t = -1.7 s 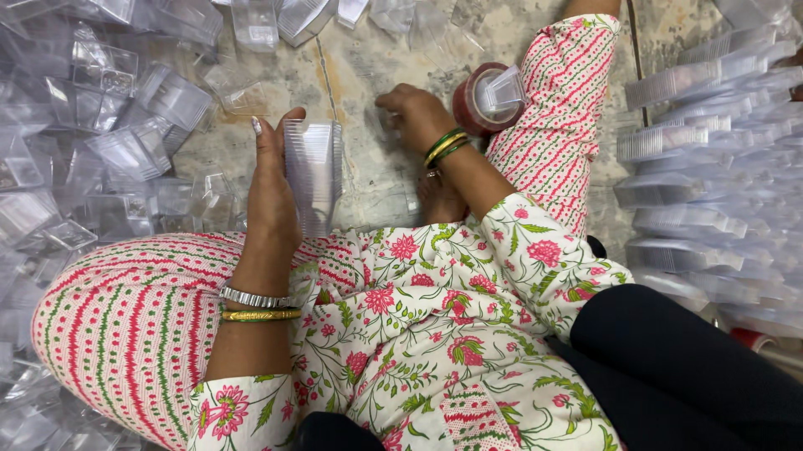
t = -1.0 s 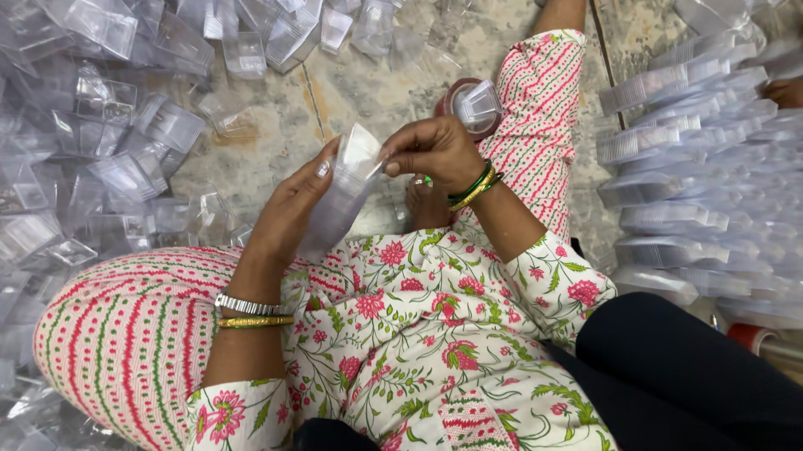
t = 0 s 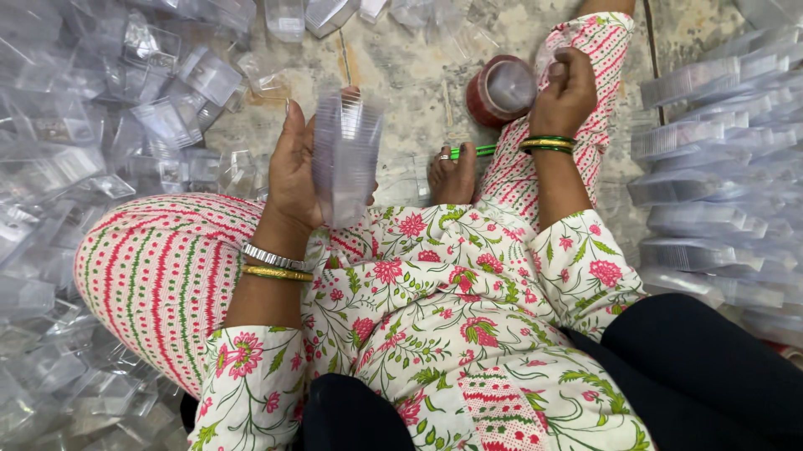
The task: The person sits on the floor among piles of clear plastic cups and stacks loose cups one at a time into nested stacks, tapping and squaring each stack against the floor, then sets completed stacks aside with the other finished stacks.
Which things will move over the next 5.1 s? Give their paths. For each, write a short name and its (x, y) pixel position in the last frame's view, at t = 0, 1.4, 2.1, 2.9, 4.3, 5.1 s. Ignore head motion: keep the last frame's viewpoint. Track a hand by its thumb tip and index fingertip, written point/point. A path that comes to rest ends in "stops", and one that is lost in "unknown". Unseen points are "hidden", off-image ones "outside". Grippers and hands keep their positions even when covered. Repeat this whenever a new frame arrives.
stack of clear plastic cups: (346, 159) (349, 161) (451, 159) (558, 138) hidden hidden
left hand: (287, 104)/(357, 92) (303, 114)/(349, 90) (298, 131)/(352, 115) (290, 138)/(316, 134) (176, 92)/(121, 92) (215, 100)/(120, 70)
right hand: (561, 66)/(560, 55) (376, 188)/(398, 84) (477, 127)/(440, 102) (597, 128)/(566, 106) (462, 100)/(461, 87) (423, 124)/(420, 112)

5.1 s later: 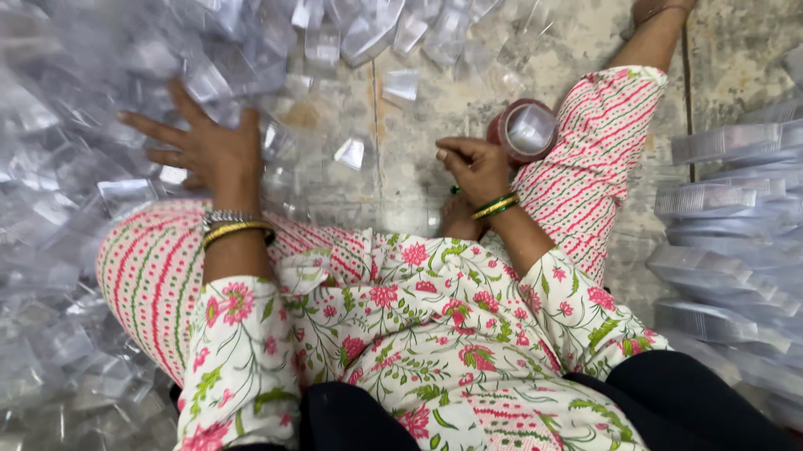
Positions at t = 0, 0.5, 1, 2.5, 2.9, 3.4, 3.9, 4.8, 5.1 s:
stack of clear plastic cups: hidden hidden hidden (392, 194) (392, 196) (381, 195) (350, 200) (344, 192) (348, 192)
left hand: (253, 114)/(174, 81) (238, 113)/(188, 115) (322, 127)/(310, 120) (403, 218)/(401, 164) (403, 217)/(405, 168) (403, 203)/(381, 181) (370, 169)/(360, 161) (349, 156)/(338, 162) (350, 160)/(340, 163)
right hand: (444, 154)/(441, 143) (438, 156)/(436, 145) (438, 154)/(435, 143) (424, 192)/(417, 183) (428, 194)/(419, 185) (431, 190)/(420, 179) (444, 188)/(440, 176) (427, 201)/(419, 192) (445, 206)/(432, 189)

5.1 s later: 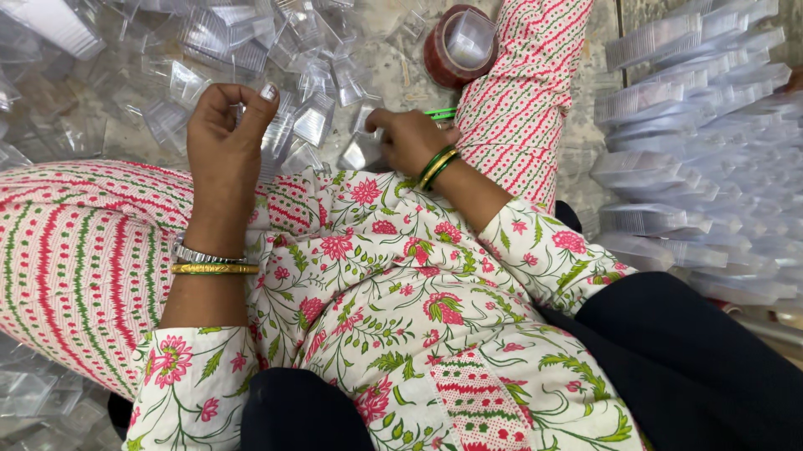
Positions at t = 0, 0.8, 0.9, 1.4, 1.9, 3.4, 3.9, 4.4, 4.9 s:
stack of clear plastic cups: (275, 135) (265, 131) (259, 131) (224, 121) (222, 124) (296, 150) (258, 132) stops
left hand: (269, 95)/(258, 102) (252, 88)/(247, 98) (246, 83)/(242, 95) (191, 66)/(195, 84) (186, 70)/(190, 89) (324, 156)/(309, 113) (261, 96)/(242, 90) stops
right hand: (390, 144)/(373, 127) (380, 160)/(376, 153) (372, 153)/(368, 146) (356, 131)/(346, 121) (285, 167)/(274, 157) (347, 119)/(337, 116) (383, 90)/(379, 76) (378, 129)/(373, 119) (381, 102)/(383, 92)

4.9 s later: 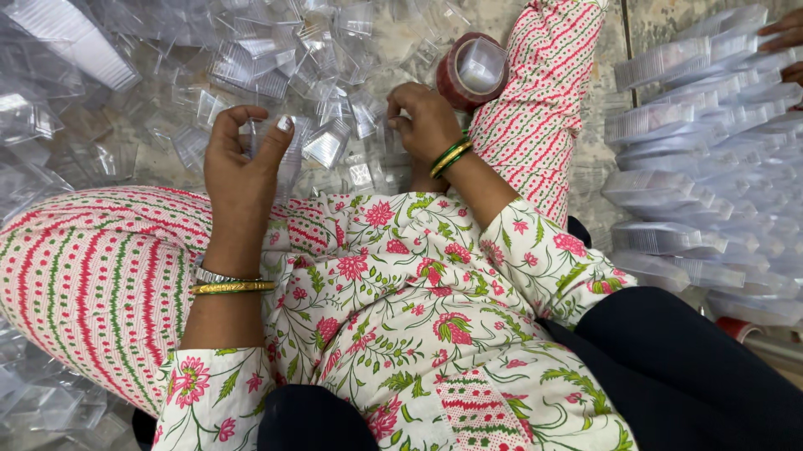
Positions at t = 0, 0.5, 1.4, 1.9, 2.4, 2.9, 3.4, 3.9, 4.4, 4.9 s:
stack of clear plastic cups: (280, 158) (315, 174) (299, 169) (315, 181) (323, 169) (333, 171) (240, 136) (241, 131) (276, 137) (335, 164)
clear plastic cup: (391, 132) (373, 118) hidden hidden hidden hidden hidden hidden hidden hidden
clear plastic cup: hidden hidden (365, 131) (365, 134) (366, 148) hidden hidden hidden hidden hidden
left hand: (285, 123)/(265, 117) (332, 165)/(316, 129) (300, 135)/(297, 124) (330, 164)/(324, 136) (347, 177)/(335, 120) (347, 176)/(340, 118) (204, 102)/(175, 72) (200, 95)/(181, 70) (261, 106)/(240, 80) (331, 151)/(330, 102)
right hand: (395, 124)/(396, 115) (391, 105)/(388, 86) (382, 119)/(379, 111) (382, 131)/(375, 112) (377, 135)/(367, 105) (371, 142)/(355, 103) (387, 154)/(372, 137) (346, 142)/(338, 135) (357, 106)/(352, 87) (369, 144)/(353, 113)

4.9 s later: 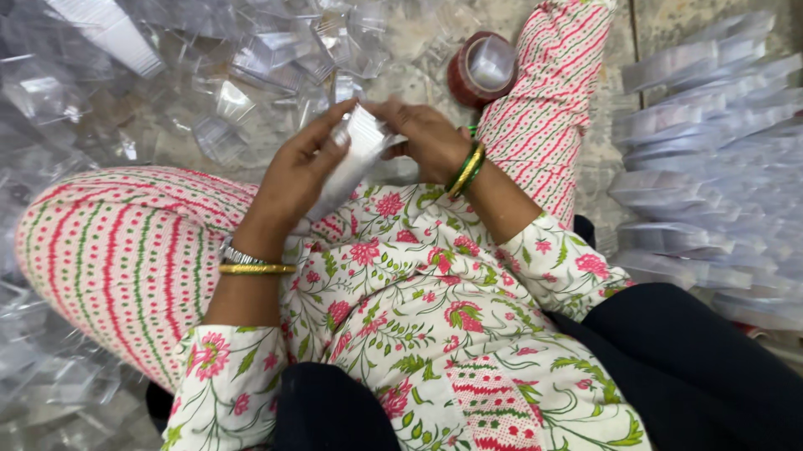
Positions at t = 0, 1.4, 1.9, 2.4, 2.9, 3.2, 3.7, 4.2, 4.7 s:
stack of clear plastic cups: (349, 157) (329, 151) (326, 152) (331, 151) (339, 157) (346, 161) (353, 169) (296, 149) (319, 130)
left hand: (347, 142)/(347, 95) (288, 111)/(345, 110) (285, 116)/(348, 118) (281, 113)/(328, 104) (307, 130)/(336, 97) (314, 148)/(338, 91) (325, 158)/(340, 108) (267, 131)/(254, 104) (341, 148)/(320, 110)
right hand: (382, 138)/(367, 108) (343, 228)/(376, 94) (349, 247)/(377, 94) (341, 238)/(381, 98) (347, 242)/(379, 100) (368, 215)/(402, 71) (390, 147)/(368, 95) (331, 208)/(327, 124) (401, 105)/(408, 103)

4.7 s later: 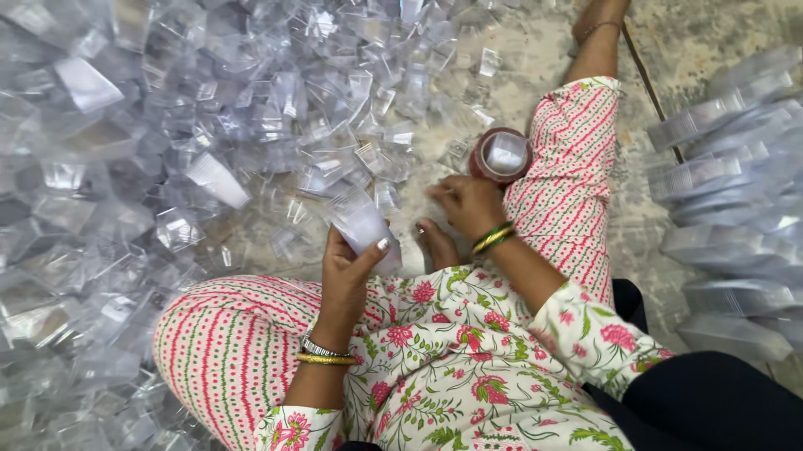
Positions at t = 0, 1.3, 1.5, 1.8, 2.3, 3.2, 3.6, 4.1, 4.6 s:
stack of clear plastic cups: (364, 231) (344, 219) (343, 219) (352, 218) (363, 215) (368, 220) (376, 221) (374, 232) (397, 227)
green utility knife: hidden (436, 195) (436, 180) (449, 156) (440, 226) (417, 226) (421, 214) (444, 184) (441, 200)
left hand: (382, 243)/(364, 214) (373, 234)/(310, 196) (372, 235)/(308, 195) (373, 233)/(314, 194) (367, 235)/(342, 196) (369, 242)/(364, 201) (379, 246)/(369, 204) (389, 243)/(345, 193) (336, 220)/(369, 194)
right hand: (436, 195)/(443, 192) (413, 200)/(425, 198) (418, 195)/(429, 184) (446, 175)/(459, 154) (446, 253)/(431, 214) (423, 241)/(416, 222) (426, 226)/(422, 205) (442, 192)/(451, 152) (399, 277)/(416, 180)

